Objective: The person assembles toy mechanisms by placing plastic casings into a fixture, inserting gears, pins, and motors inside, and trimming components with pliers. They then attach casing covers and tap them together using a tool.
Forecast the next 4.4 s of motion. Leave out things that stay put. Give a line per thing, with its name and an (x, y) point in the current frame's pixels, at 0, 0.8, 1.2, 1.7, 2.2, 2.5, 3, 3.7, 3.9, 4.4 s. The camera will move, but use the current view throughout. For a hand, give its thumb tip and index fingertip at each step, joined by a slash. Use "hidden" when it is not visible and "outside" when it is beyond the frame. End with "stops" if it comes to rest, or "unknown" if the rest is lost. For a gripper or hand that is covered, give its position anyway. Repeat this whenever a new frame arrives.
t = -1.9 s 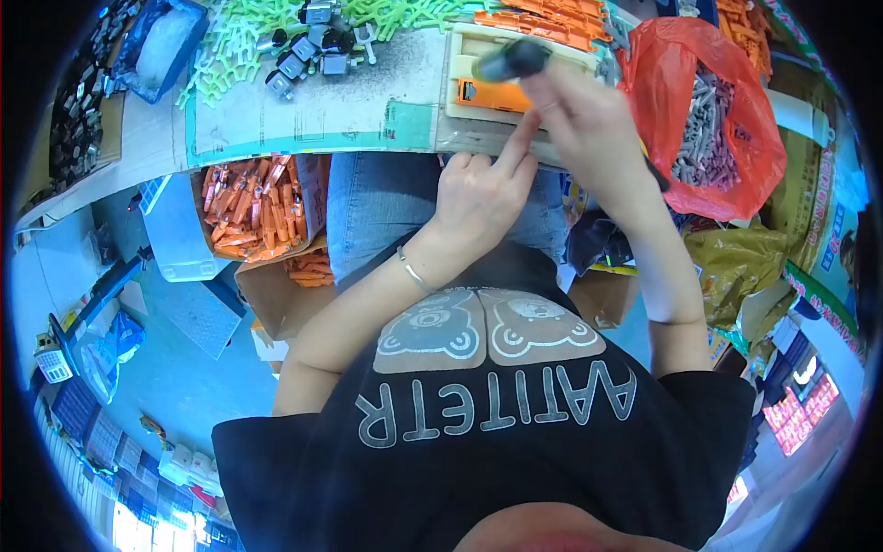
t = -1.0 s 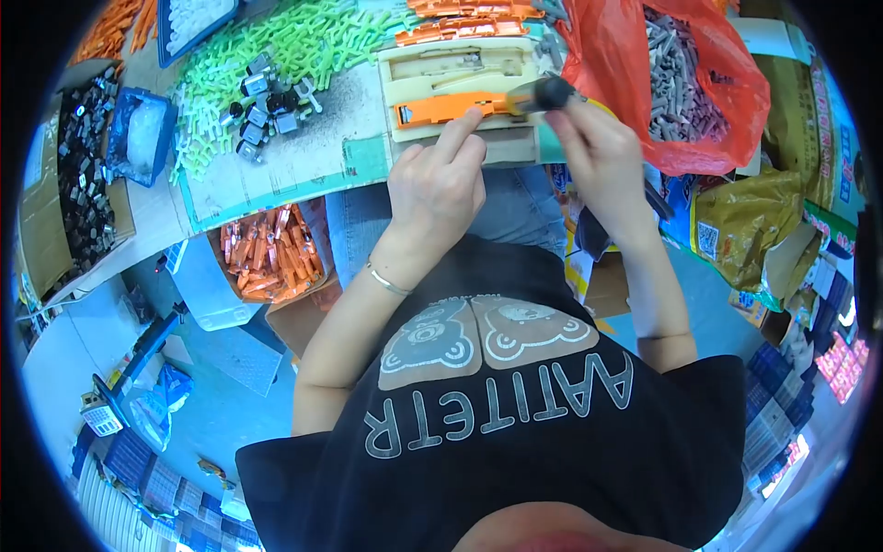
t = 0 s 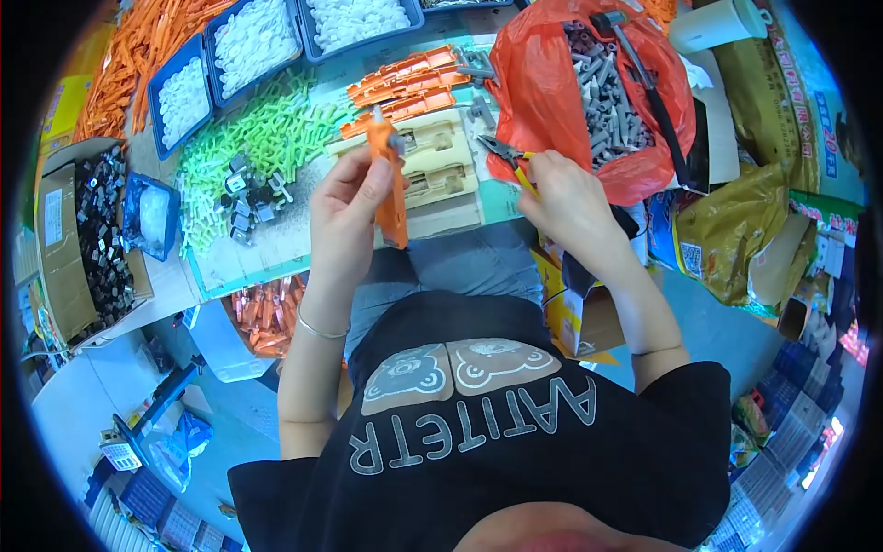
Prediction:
yellow-handled pliers: (516, 160) (509, 159) (509, 159) (512, 161) (462, 209) (409, 229) (466, 216) (441, 168) stops
assembled orange toy mechanism: (389, 182) (393, 199) (385, 202) (384, 196) (387, 192) (379, 193) (364, 296) hidden hidden hidden
orange casing half: (411, 84) (411, 84) (411, 84) (411, 84) (411, 84) (411, 84) (411, 84) (411, 84) (395, 82) (419, 111)
small gray plastic piece: hidden (464, 23) (462, 42) hidden hidden hidden hidden hidden hidden hidden
left hand: (380, 164)/(388, 141) (389, 188)/(397, 160) (372, 184)/(390, 157) (369, 193)/(388, 166) (387, 203)/(387, 176) (375, 207)/(362, 179) (369, 309)/(377, 298) (335, 345)/(331, 345) (318, 318)/(315, 326) (329, 168)/(359, 138)
right hand: (524, 188)/(542, 181) (475, 32)/(475, 24) (485, 54)/(483, 45) (528, 185)/(544, 175) (469, 237)/(503, 238) (431, 258)/(458, 250) (478, 238)/(499, 230) (397, 71)/(392, 62) (402, 61)/(395, 55) (384, 138)/(369, 117)

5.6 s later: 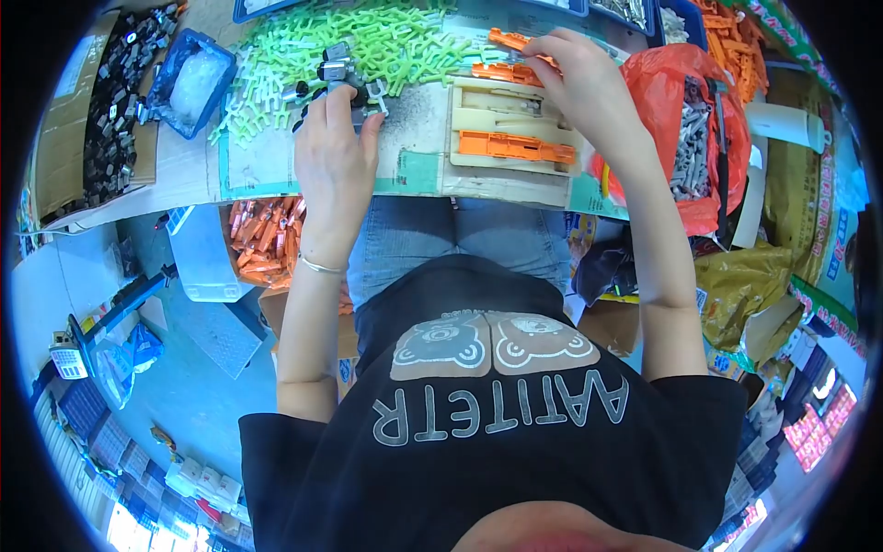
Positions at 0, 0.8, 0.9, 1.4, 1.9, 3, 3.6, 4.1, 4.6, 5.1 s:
orange casing half: (530, 46) (547, 52) stops
small silver motor: (335, 102) (473, 153) (485, 169) (475, 145) stops
small white gear: hidden hidden hidden hidden hidden hidden (552, 5) (549, 113) (528, 177) (521, 225)
thin metal pin: hidden hidden hidden hidden hidden hidden (584, 2) (578, 129) (546, 184) (525, 219)
left hand: (378, 118)/(354, 90) (469, 149)/(472, 128) (479, 166)/(488, 143) (474, 160)/(483, 141) (459, 168)/(487, 151) outside outside (516, 110)/(524, 94) (490, 170)/(491, 155) (503, 237)/(501, 241)
right hand: (534, 59)/(534, 51) (490, 164)/(473, 130) (508, 171)/(497, 148) (536, 171)/(538, 156) (537, 172)/(538, 156) outside outside (586, 135)/(631, 154) (568, 196)/(611, 205) (534, 230)/(537, 217)

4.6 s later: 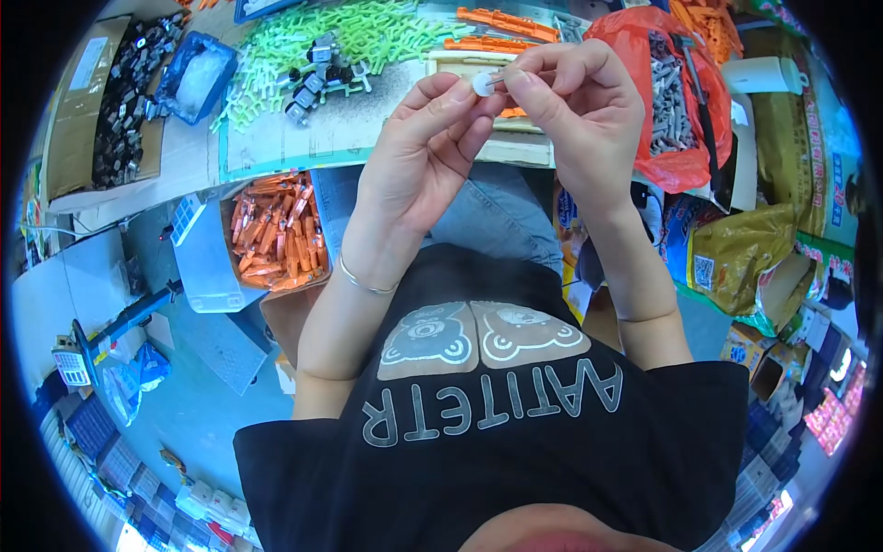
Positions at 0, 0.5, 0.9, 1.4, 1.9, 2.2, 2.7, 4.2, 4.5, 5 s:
small white gear: (483, 84) (496, 158) (483, 123) (475, 102) stops
thin metal pin: (497, 80) (499, 151) hidden hidden hidden hidden hidden hidden hidden hidden
small white gear: hidden hidden hidden hidden hidden hidden hidden (491, 125) (489, 109) (488, 106)
thin metal pin: hidden hidden hidden hidden hidden hidden outside (492, 119) hidden hidden
left hand: (449, 86)/(450, 77) (480, 173)/(475, 169) (475, 159)/(475, 148) (475, 132)/(476, 107) (432, 21)/(420, 7) outside outside (481, 154)/(485, 132) (482, 144)/(484, 121) (487, 150)/(488, 112)
right hand: (519, 87)/(564, 91) (510, 162)/(512, 151) (498, 123)/(504, 111) (494, 96)/(498, 81) outside outside outside (505, 133)/(504, 120) (497, 115)/(496, 105) (504, 119)/(496, 108)

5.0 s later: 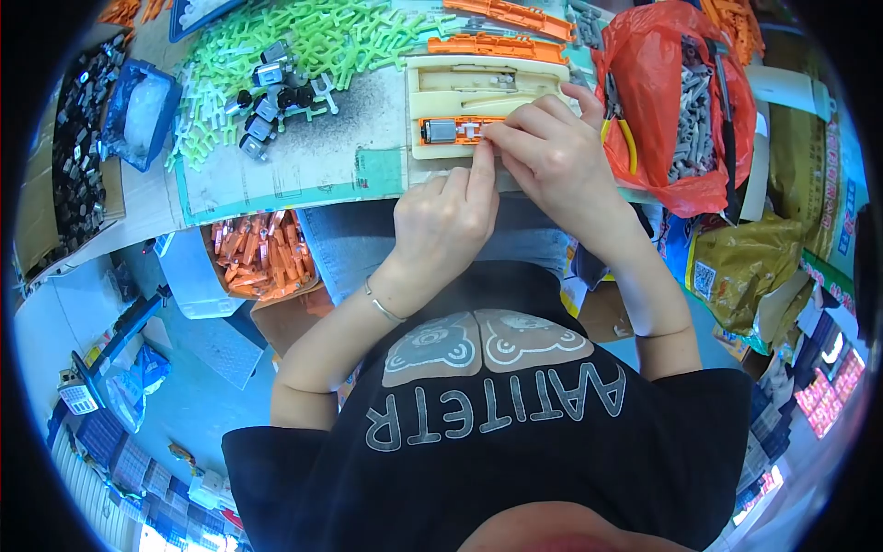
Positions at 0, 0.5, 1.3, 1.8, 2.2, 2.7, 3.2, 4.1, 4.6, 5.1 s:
small white gear: hidden hidden hidden (431, 35) (458, 74) (471, 95) (481, 165) (493, 129) stops
thin metal pin: hidden hidden outside (455, 35) (478, 75) (477, 98) hidden hidden hidden hidden
left hand: (482, 184)/(485, 139) (458, 143)/(441, 135) outside (408, 60)/(423, 17) (424, 80)/(452, 44) (463, 105)/(470, 69) (479, 182)/(475, 101) (465, 170)/(479, 144) (483, 187)/(486, 144) (386, 144)/(387, 113)
right hand: (504, 148)/(494, 136) outside outside (484, 43)/(521, 4) (502, 90)/(549, 83) (483, 120)/(494, 97) (508, 181)/(498, 167) (526, 129)/(519, 113) (515, 134)/(508, 117) (576, 84)/(577, 61)

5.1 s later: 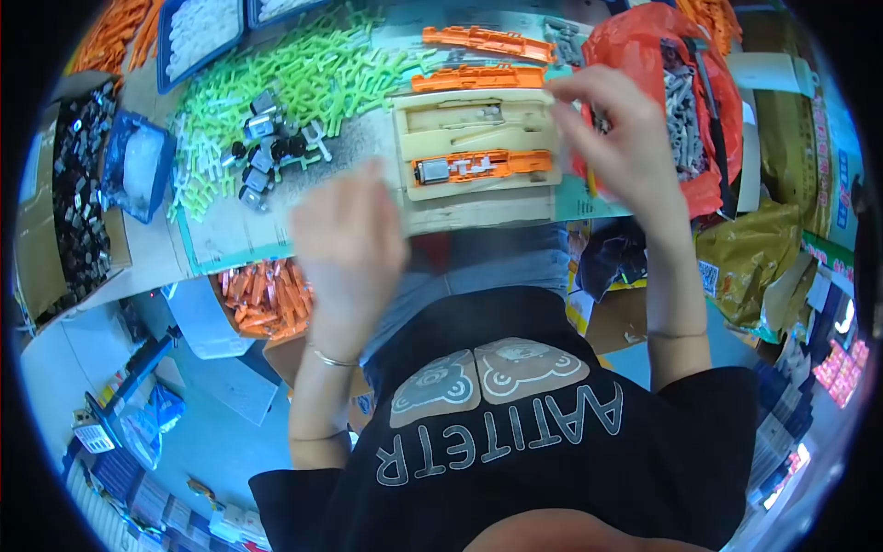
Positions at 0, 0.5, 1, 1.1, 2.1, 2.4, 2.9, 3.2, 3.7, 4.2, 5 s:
orange casing half: (490, 43) (496, 36) (446, 29) stops
gray plastic lever: hidden hidden hidden (552, 37) (562, 13) (432, 62) (377, 123) (406, 133) (502, 173) (551, 164) (524, 161)
small white plastic cap: hidden hidden hidden hidden (123, 169) (187, 161) (301, 142) (327, 156) (460, 175) (513, 161) (496, 161)
left hand: (381, 190)/(379, 160) (316, 152)/(313, 128) (288, 164)/(283, 154) (242, 175)/(235, 167) (123, 180)/(121, 171) (179, 178)/(173, 158) (290, 160)/(278, 138) (325, 170)/(316, 146) (444, 185)/(440, 164) (472, 194)/(467, 166) (474, 184)/(485, 163)
right hand: (560, 110)/(558, 86) (548, 37)/(547, 24) (548, 46)/(548, 25) (549, 42)/(548, 24) (588, 15)/(585, 6) (461, 42)/(443, 33) (419, 94)/(395, 80) (422, 145)/(413, 95) (510, 211)/(512, 160) (553, 191)/(573, 145) (548, 177)/(552, 149)

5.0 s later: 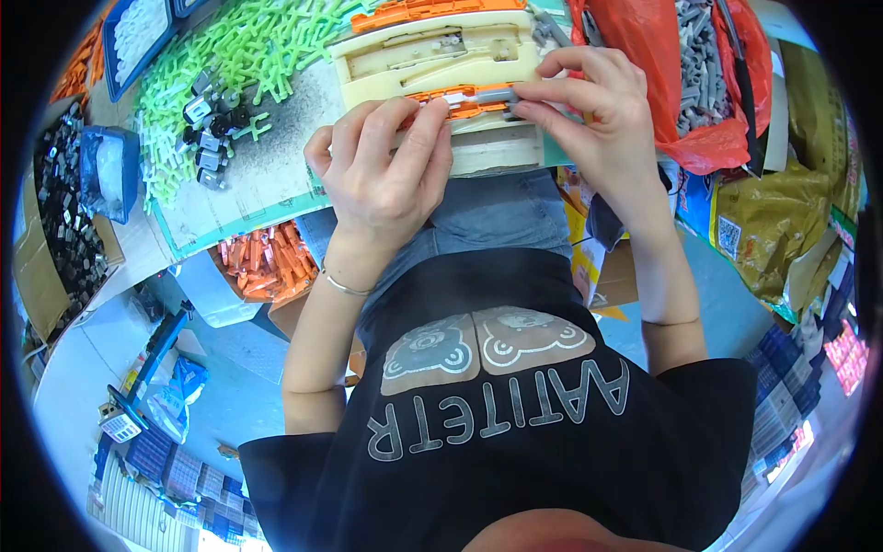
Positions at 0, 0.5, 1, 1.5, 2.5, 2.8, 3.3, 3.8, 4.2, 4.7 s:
black-handled hammer: (738, 58) (738, 58) (738, 58) (738, 58) (738, 58) (738, 58) (738, 58) (738, 58) (738, 58) (726, 39)
bunch of orange casing covers: hidden hidden hidden hidden hidden outside (223, 25) (223, 35) stops
orange casing cover: hidden hidden hidden hidden hidden (200, 36) (294, 10) (304, 12) stops
orange casing cover: hidden hidden hidden hidden hidden hidden hidden (395, 162) (498, 241) (456, 109)
left hand: (435, 129)/(441, 104) (390, 86)/(389, 50) (294, 9)/outside unknown
right hand: (530, 114)/(530, 80) outside outside outside outside (235, 7)/outside outside (368, 264)/(329, 177) (501, 244)/(469, 157) (714, 23)/(714, 8)

